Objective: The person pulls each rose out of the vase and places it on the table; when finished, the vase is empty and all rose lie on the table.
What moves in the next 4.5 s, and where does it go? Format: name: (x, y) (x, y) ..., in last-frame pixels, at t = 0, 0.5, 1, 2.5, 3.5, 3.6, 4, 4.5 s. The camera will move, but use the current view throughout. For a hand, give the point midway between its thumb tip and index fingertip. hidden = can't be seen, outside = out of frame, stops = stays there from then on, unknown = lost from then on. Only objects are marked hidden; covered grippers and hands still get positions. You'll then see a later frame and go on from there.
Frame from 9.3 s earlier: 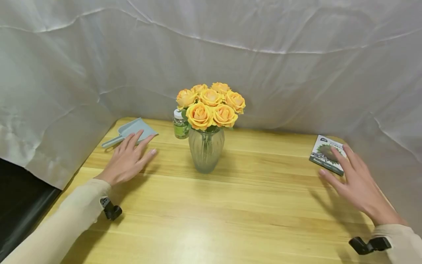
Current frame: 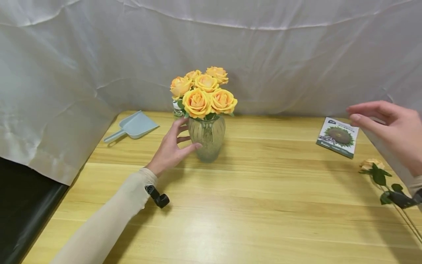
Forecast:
yellow rose: (223, 101) (223, 101) (223, 101) (231, 87) (271, 33) (283, 24) (339, 9) (383, 10)
right hand: (352, 114) (304, 104) (265, 101) (225, 106) (250, 63) (259, 55) (300, 34) (350, 42)

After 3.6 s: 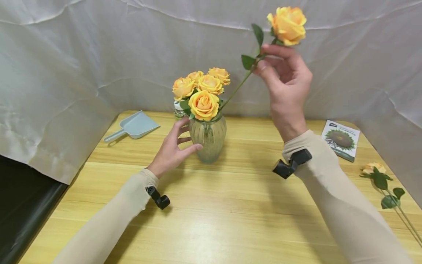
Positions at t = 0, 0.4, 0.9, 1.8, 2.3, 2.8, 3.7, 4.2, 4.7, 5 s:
yellow rose: (288, 26) (346, 12) (389, 14) (370, 114) (345, 157) (338, 166) stops
right hand: (262, 57) (304, 36) (354, 46) (374, 134) (352, 174) (347, 183) (363, 151) (325, 123) (288, 111) (271, 108)

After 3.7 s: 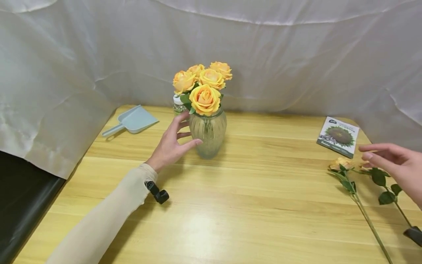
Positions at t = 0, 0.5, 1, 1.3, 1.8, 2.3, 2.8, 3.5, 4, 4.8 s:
yellow rose: (222, 70) (222, 70) (222, 70) (222, 70) (222, 70) (222, 70) (224, 74) (235, 75) (234, 76) (277, 39)
right hand: (364, 151) (328, 122) (291, 109) (273, 106) (241, 111) (223, 106) (220, 104) (226, 100) (227, 98) (254, 65)

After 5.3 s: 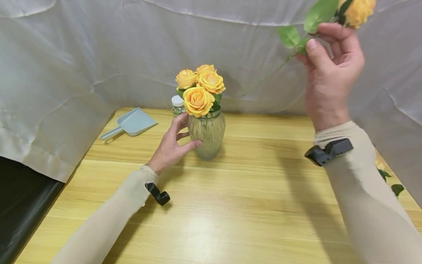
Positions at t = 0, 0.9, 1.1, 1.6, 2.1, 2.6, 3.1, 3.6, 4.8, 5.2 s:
yellow rose: hidden (332, 84) (324, 102) (311, 146) (312, 162) (311, 165) stops

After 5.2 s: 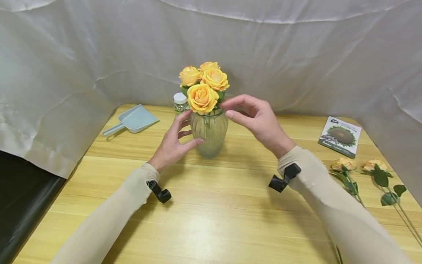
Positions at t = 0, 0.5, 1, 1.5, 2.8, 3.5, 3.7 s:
yellow rose: (202, 98) (202, 98) (197, 97) (189, 93) (200, 90) (224, 66) (240, 52)
right hand: (227, 110) (213, 117) (209, 120) (200, 118) (203, 109) (217, 89) (228, 77)

